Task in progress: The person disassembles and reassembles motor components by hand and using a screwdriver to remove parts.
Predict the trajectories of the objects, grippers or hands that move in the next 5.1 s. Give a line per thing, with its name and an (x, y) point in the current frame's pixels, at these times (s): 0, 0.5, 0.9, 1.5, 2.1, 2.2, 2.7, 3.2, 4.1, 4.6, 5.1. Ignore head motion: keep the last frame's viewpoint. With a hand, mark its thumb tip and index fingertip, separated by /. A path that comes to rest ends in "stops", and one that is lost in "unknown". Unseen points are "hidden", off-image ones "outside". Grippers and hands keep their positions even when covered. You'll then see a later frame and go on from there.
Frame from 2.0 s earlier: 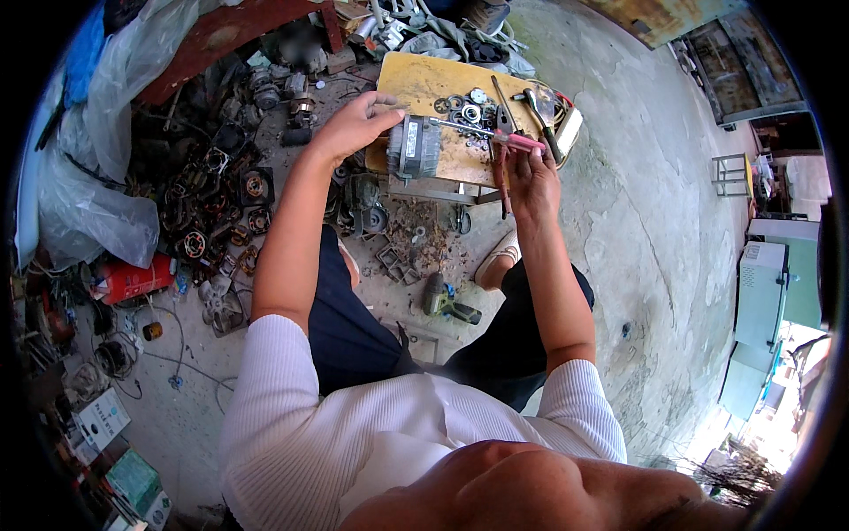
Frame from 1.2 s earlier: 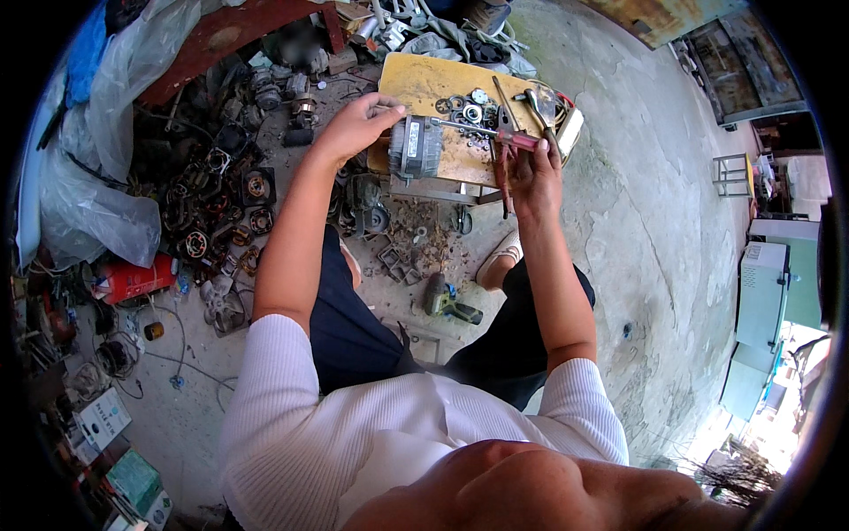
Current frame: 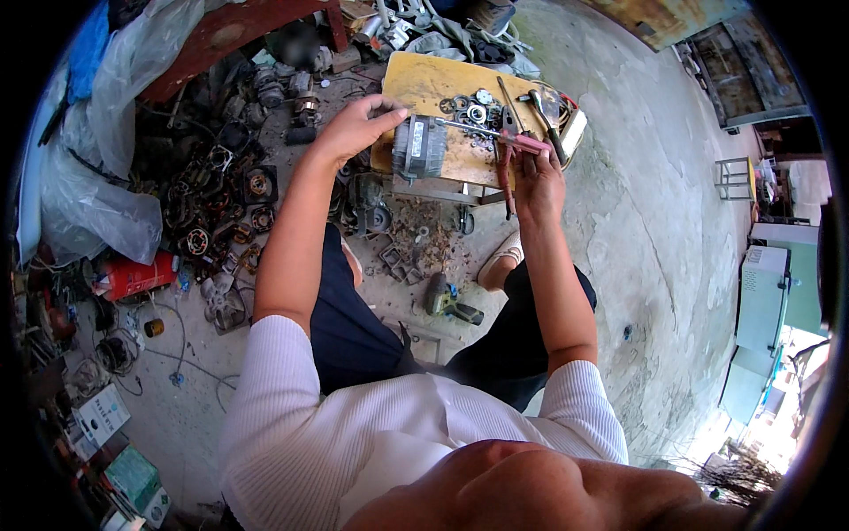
red-handled screwdriver: (505, 137) (503, 137) (504, 136) (504, 137) (505, 136) (507, 137) (506, 139) (504, 137) (502, 138) (500, 142) (557, 141)
motor stator with copper windings: (419, 146) (418, 146) (417, 146) (416, 146) (417, 146) (418, 146) (418, 146) (416, 146) (414, 145) (411, 146) (402, 143)
gray ribbed motor end cover: (436, 147) (435, 147) (434, 147) (434, 147) (434, 147) (435, 147) (435, 148) (433, 148) (431, 147) (428, 148) (419, 146)
left hand: (406, 110)/(401, 115) (401, 107)/(396, 111) (408, 108)/(401, 114) (406, 106)/(400, 114) (406, 106)/(401, 115) (407, 106)/(401, 115) (407, 107)/(403, 114) (404, 111)/(397, 119) (398, 116)/(395, 117) (398, 105)/(396, 112) (389, 100)/(388, 106)
right hand: (548, 145)/(541, 136) (541, 148)/(543, 136) (547, 147)/(545, 134) (541, 144)/(539, 136) (542, 143)/(544, 136) (541, 145)/(543, 137) (536, 143)/(541, 136) (541, 142)/(540, 136) (535, 143)/(540, 133) (532, 141)/(526, 137) (562, 143)/(563, 143)

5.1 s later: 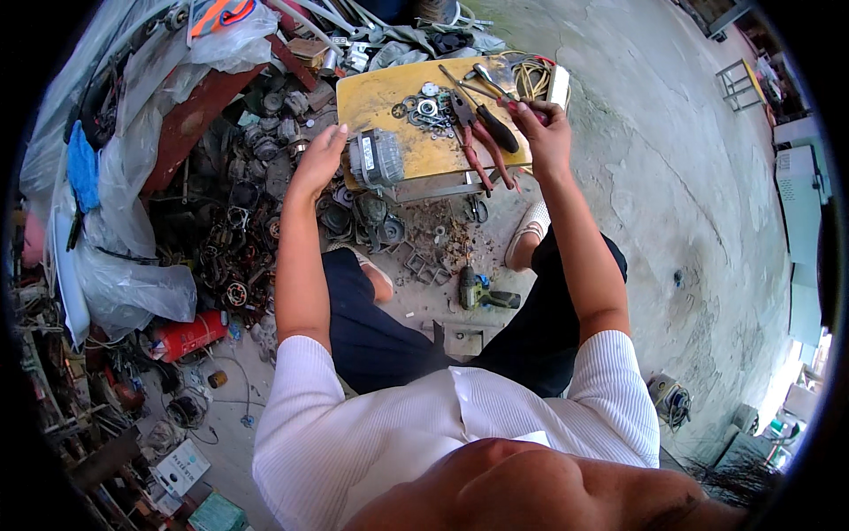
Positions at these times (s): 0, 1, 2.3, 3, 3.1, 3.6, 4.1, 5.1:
red-handled screwdriver: (515, 104) (504, 111) (496, 120) stops
left hand: (346, 125)/(352, 129) (412, 71)/(401, 72) (395, 170)/(352, 139) (396, 170)/(352, 139) (395, 170)/(351, 139) (395, 169)/(352, 139) (344, 138)/(333, 135) (379, 191)/(364, 130)
right hand: (522, 103)/(526, 104) (507, 116)/(511, 113) (389, 129)/(395, 127) (402, 125)/(402, 126) (403, 126)/(402, 126) (423, 117)/(423, 111) (449, 107)/(459, 99) (398, 189)/(387, 126)

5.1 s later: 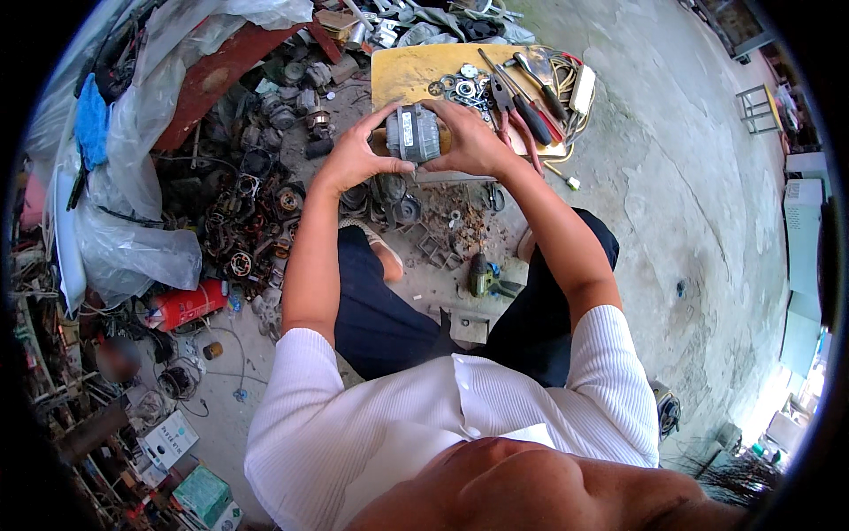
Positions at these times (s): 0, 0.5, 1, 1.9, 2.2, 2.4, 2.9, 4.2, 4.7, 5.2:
motor stator with copper windings: (413, 134) (421, 128) (426, 129) (440, 134) (442, 135) (444, 132) (464, 127) (506, 93) (498, 97) (456, 132)
gray motor end cover with rotor: (395, 135) (403, 130) (408, 130) (421, 135) (421, 136) (421, 134) (406, 133) (412, 101) (414, 101) (407, 97)
gray ribbed motor end cover: (430, 133) (440, 127) (445, 126) (459, 133) (462, 136) (464, 131) (486, 128) (527, 95) (518, 100) (483, 132)
left hand: (410, 168)/(398, 105) (413, 144)/(409, 104) (418, 136)/(418, 106) (436, 144)/(430, 107) (431, 144)/(432, 110) (429, 136)/(428, 107) (398, 110)/(412, 110) (432, 122)/(395, 80) (437, 127)/(390, 73) (463, 166)/(452, 87)
right hand: (428, 168)/(424, 103) (430, 167)/(433, 99) (438, 165)/(437, 100) (447, 168)/(457, 109) (449, 169)/(456, 111) (450, 164)/(458, 109) (470, 140)/(468, 105) (526, 96)/(498, 104) (521, 90)/(494, 88) (474, 130)/(461, 114)

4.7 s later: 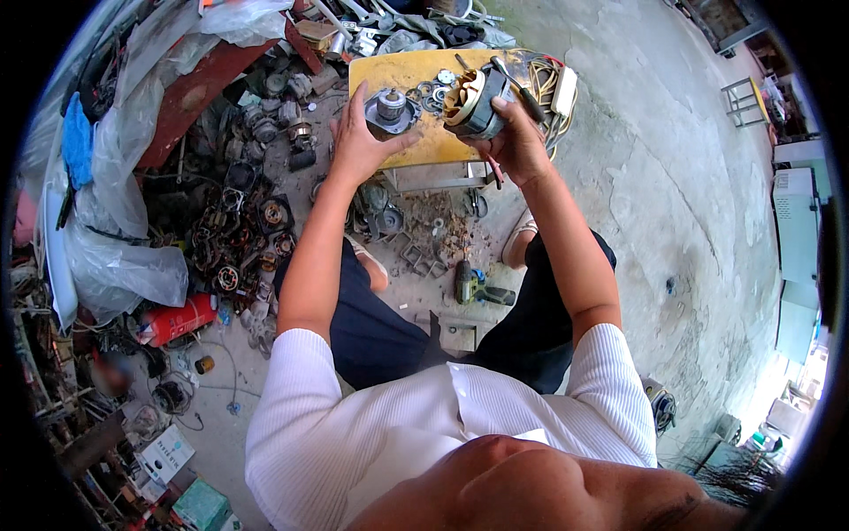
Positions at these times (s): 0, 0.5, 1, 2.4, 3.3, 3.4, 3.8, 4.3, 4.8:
motor stator with copper windings: (474, 104) (432, 141) (413, 126) (415, 117) (433, 129) (432, 129) (423, 143) (418, 155) (412, 146)
gray ribbed motor end cover: (495, 106) (459, 140) (454, 129) (450, 87) (473, 102) (474, 102) (472, 116) (465, 150) (462, 148)
left hand: (414, 137)/(366, 84) (440, 176)/(426, 96) (431, 166)/(402, 97) (407, 117)/(413, 91) (416, 128)/(437, 108) (416, 128)/(437, 109) (411, 140)/(430, 122) (405, 143)/(421, 134) (421, 157)/(419, 129)
right hand: (497, 96)/(470, 95) (449, 139)/(437, 122) (449, 121)/(438, 123) (470, 98)/(467, 83) (510, 90)/(475, 92) (509, 91)/(475, 95) (503, 95)/(468, 107) (463, 139)/(450, 137) (438, 183)/(453, 106)

